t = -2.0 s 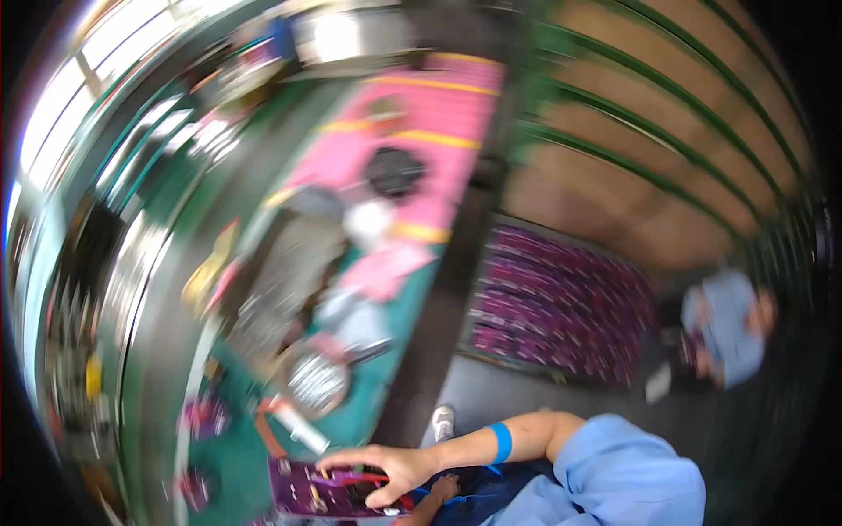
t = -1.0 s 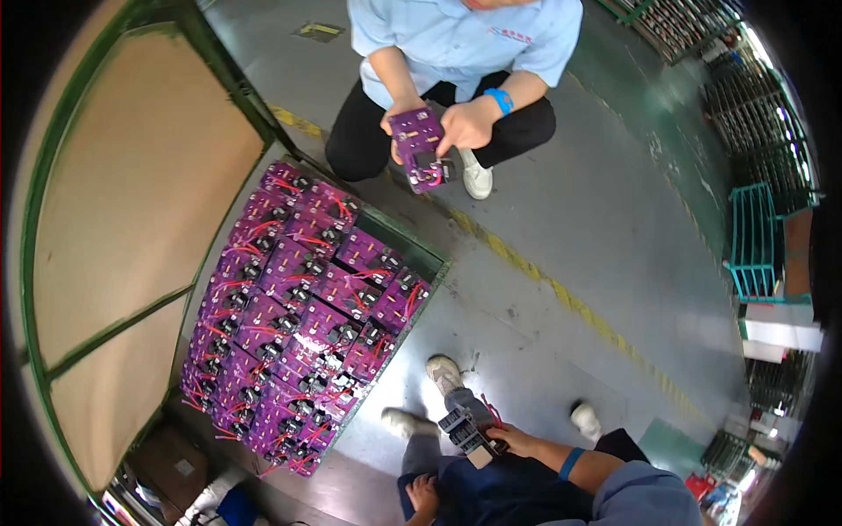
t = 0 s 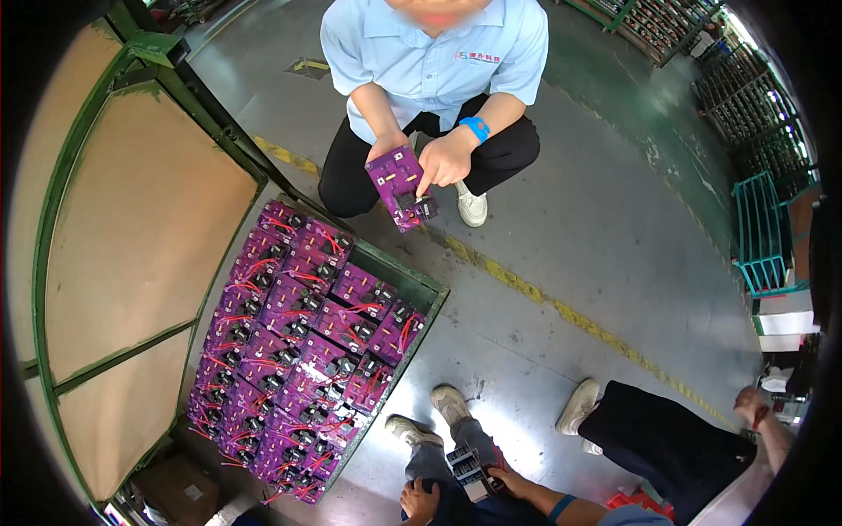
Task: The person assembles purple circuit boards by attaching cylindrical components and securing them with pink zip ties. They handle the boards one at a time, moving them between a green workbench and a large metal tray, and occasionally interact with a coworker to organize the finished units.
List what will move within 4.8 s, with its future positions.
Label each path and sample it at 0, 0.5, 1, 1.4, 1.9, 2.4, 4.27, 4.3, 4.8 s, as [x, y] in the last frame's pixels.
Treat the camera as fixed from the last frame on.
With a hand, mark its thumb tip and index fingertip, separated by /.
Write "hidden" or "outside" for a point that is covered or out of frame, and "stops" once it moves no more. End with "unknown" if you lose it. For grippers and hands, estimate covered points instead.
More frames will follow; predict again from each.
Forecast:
purple circuit board with red wires: [471, 473] [470, 471] [472, 473] [474, 473] [481, 470] [471, 432] [375, 268] stops
left hand: [438, 485]/[420, 478] [441, 485]/[420, 479] [443, 487]/[421, 482] [446, 489]/[429, 485] [453, 492]/[435, 489] [456, 493]/[438, 490] [455, 500]/[444, 495] stops
right hand: [486, 471]/[480, 470] [486, 467]/[480, 469] [488, 468]/[482, 472] [489, 467]/[485, 470] [497, 462]/[493, 464] [489, 431]/[488, 422] [393, 281]/[398, 248] [393, 281]/[397, 247] [394, 284]/[398, 256]

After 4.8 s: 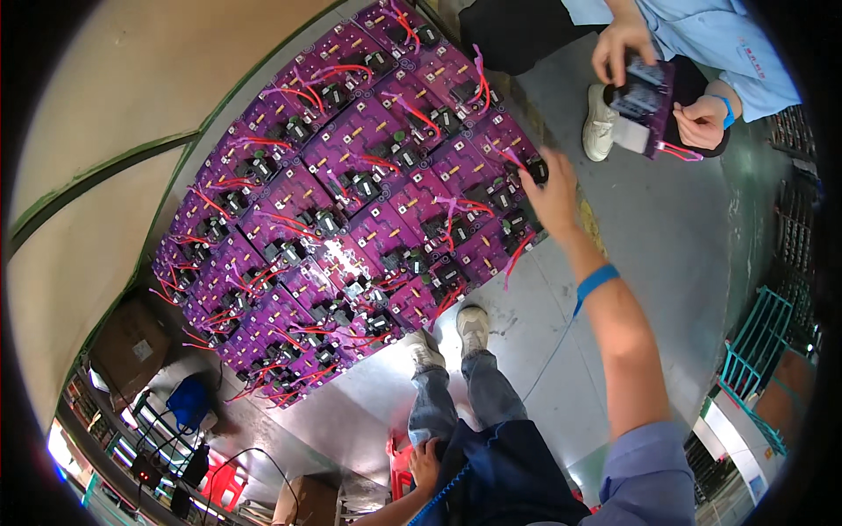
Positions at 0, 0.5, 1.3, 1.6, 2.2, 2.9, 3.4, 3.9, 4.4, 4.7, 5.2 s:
large green hinged metal tray: [121, 129] [121, 129] [121, 129] [121, 129] [121, 129] [121, 129] [121, 129] [121, 129] [121, 129] [111, 239] [303, 233]
left hand: [452, 451]/[436, 438] [436, 450]/[437, 437] [436, 451]/[429, 437] [432, 450]/[425, 437] [429, 448]/[430, 438] [445, 447]/[431, 435] [413, 460]/[401, 448] [446, 490]/[430, 466] [443, 491]/[427, 477] unknown
right hand: [517, 182]/[537, 151] [471, 208]/[493, 177] [469, 205]/[484, 186] [464, 206]/[482, 185] [471, 210]/[490, 185] [563, 290]/[562, 284] [473, 407]/[468, 409] [485, 458]/[489, 443] [488, 462]/[492, 450] [498, 459]/[502, 450] [508, 464]/[510, 456]

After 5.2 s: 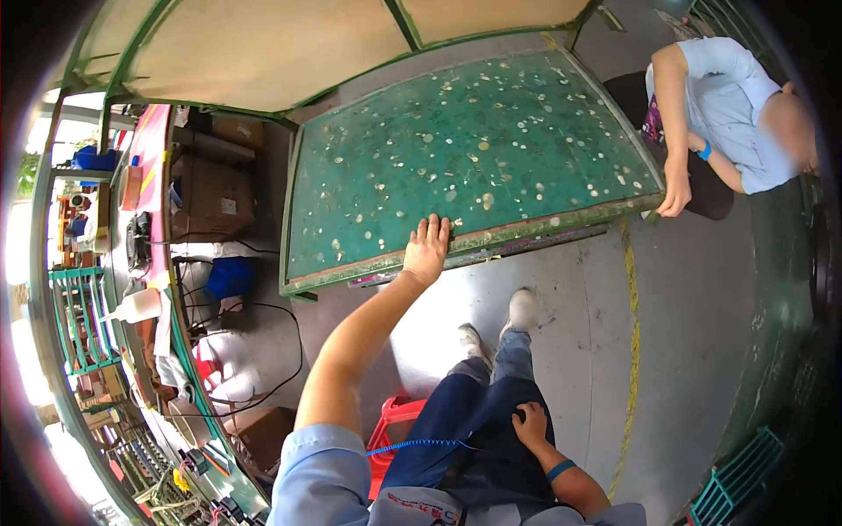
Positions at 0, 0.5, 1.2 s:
left hand: [435, 245]/[443, 219] [431, 256]/[435, 231] [428, 257]/[434, 234]

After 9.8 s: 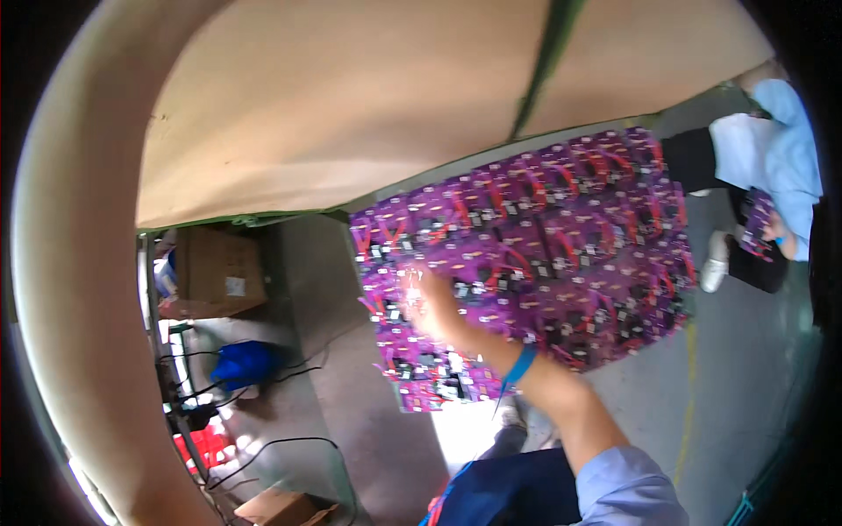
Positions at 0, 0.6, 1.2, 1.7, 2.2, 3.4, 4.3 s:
large green hinged metal tray: [434, 112] [638, 258] [565, 257] [512, 267] stops
left hand: outside [528, 412]/[552, 385] [526, 388]/[531, 380] [545, 421]/[545, 402] outside outside outside
right hand: [403, 298]/[404, 280] outside outside outside [596, 475]/[594, 465] outside outside

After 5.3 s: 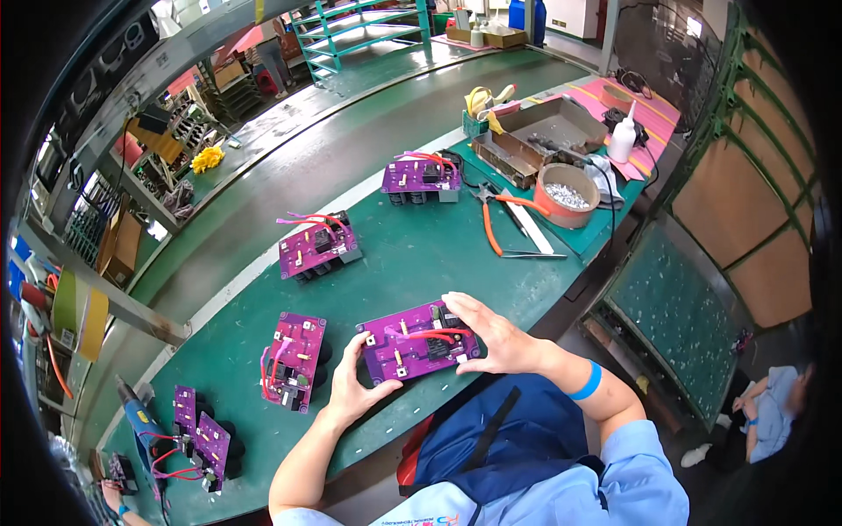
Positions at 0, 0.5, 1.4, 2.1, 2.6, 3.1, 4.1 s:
purple circuit board with red wires: [418, 342] [404, 335] [423, 321] [481, 280] [482, 254] [455, 252] [441, 266]
magenta-purple circuit board with red wires: [295, 360] [295, 360] [295, 360] [299, 360] [341, 373] [378, 368] [385, 365]
left hand: [402, 384]/[365, 330] [396, 369]/[362, 319] [378, 364]/[362, 312] [293, 371]/[288, 350] [316, 376]/[330, 372] [357, 388]/[339, 352] [380, 410]/[335, 352]
right hand: [460, 372]/[448, 303] [432, 361]/[410, 294] [439, 306]/[404, 314] [519, 248]/[461, 257] [508, 232]/[468, 237] [451, 268]/[454, 225] [442, 386]/[444, 324]

